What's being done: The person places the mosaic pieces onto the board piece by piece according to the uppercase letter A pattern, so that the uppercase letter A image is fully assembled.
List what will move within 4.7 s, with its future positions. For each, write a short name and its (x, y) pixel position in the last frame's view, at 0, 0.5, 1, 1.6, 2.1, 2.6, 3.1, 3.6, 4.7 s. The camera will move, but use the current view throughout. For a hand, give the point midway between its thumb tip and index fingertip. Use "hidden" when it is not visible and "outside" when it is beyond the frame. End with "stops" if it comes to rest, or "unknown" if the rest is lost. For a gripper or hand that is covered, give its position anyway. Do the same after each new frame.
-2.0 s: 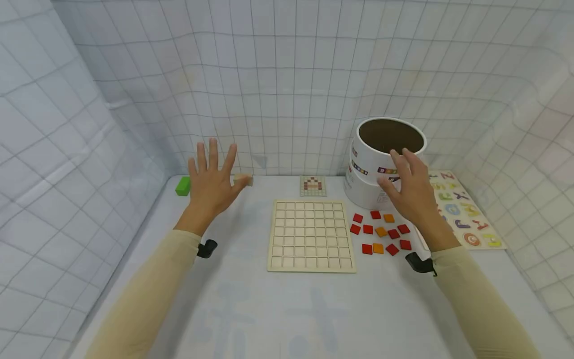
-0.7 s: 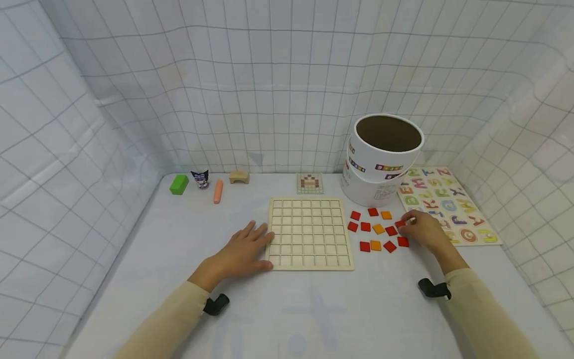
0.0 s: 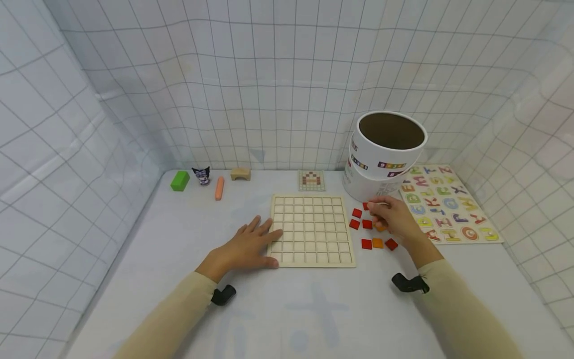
red square mosaic tile: (367, 205) (312, 199) (307, 199) stops
red square mosaic tile: (375, 209) (375, 209) (375, 209) (375, 209) (375, 209) (374, 209) (372, 209) (378, 201) (298, 208)
right hand: (358, 202) (304, 198) (300, 200) (304, 197) (372, 199) (363, 211) (362, 211) (368, 200) (290, 207)

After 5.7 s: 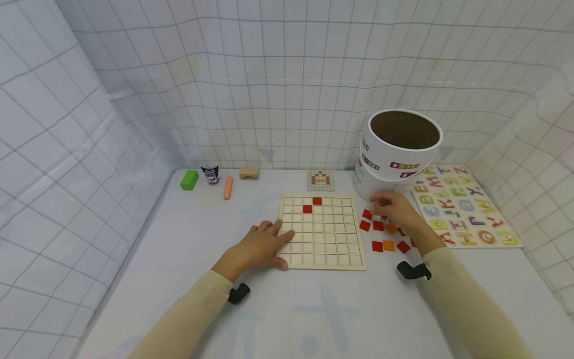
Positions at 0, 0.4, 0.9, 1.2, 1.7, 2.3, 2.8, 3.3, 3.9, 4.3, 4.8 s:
red square mosaic tile: (367, 214) (365, 213) (366, 212) (360, 204) (309, 211) (296, 217) stops
red square mosaic tile: (364, 225) (364, 225) (364, 225) (364, 225) (364, 225) (364, 225) (364, 225) (364, 225) (366, 223) (353, 206) (328, 209)
right hand: (359, 204) (355, 211) (355, 213) (348, 204) (300, 209) (289, 217) (329, 208) (354, 222) (354, 224) (343, 204) (319, 209)

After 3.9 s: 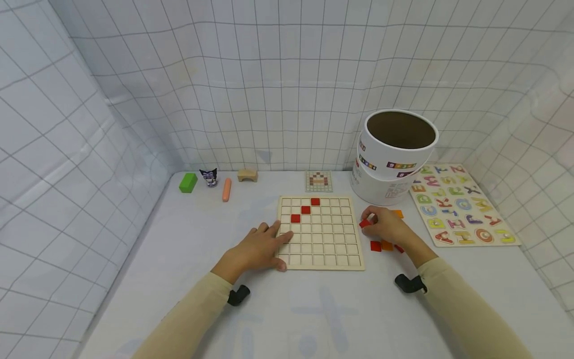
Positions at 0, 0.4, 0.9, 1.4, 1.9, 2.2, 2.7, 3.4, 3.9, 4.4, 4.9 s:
red square mosaic tile: (364, 223) (351, 206) (326, 209) stops
red square mosaic tile: (375, 227) (375, 227) (375, 227) (375, 227) (378, 228) (378, 227) (373, 221) (341, 216) (336, 218) stops
right hand: (353, 224) (341, 205) (317, 210) (330, 205) (366, 224) (367, 228) (362, 223) (334, 214) (329, 219) (353, 213) (395, 225)

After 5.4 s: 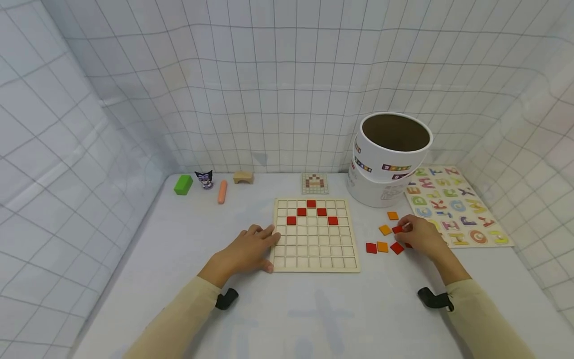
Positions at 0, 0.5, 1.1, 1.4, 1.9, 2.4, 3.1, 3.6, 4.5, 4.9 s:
red square mosaic tile: (397, 229) (405, 226) (389, 220) (351, 225) (334, 229) stops
red square mosaic tile: (410, 243) (410, 243) (410, 243) (410, 243) (410, 243) (410, 243) (410, 243) (405, 238) (338, 238) (334, 239)
right hand: (386, 232) (391, 227) (378, 218) (343, 224) (326, 229) (376, 222) (397, 245) (391, 237) (329, 238) (329, 238)

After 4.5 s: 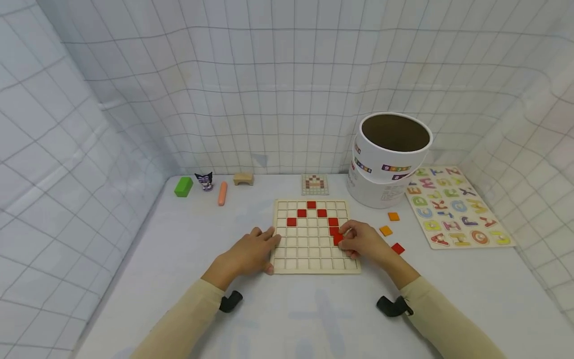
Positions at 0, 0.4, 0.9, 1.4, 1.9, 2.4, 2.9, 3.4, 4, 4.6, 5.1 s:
red square mosaic tile: (397, 248) (397, 248) (397, 248) (397, 248) (396, 248) (397, 243) (344, 217) (291, 231) stops
right hand: (330, 239) (329, 239) (383, 231) (385, 248) (385, 250) (386, 242) (336, 217) (285, 232) (286, 231) (285, 234) (358, 235)

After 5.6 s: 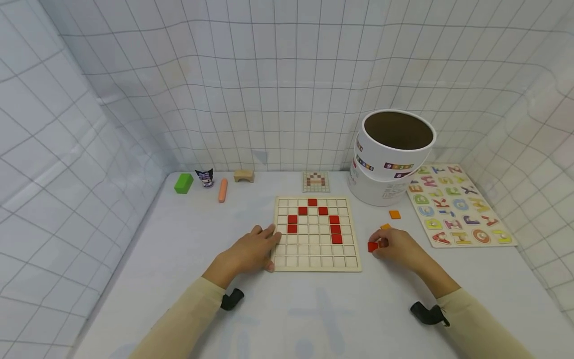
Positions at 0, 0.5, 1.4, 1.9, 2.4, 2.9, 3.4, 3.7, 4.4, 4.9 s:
red square mosaic tile: (372, 246) (374, 232) (351, 218) (301, 236) (291, 239) stops
orange square mosaic tile: (395, 214) (395, 214) (395, 214) (395, 214) (395, 214) (394, 214) (393, 213) (392, 213) (352, 216) (324, 228)
right hand: (363, 248) (361, 231) (342, 218) (294, 235) (285, 237) (378, 204) (383, 212) (381, 214) (344, 215) (315, 228)

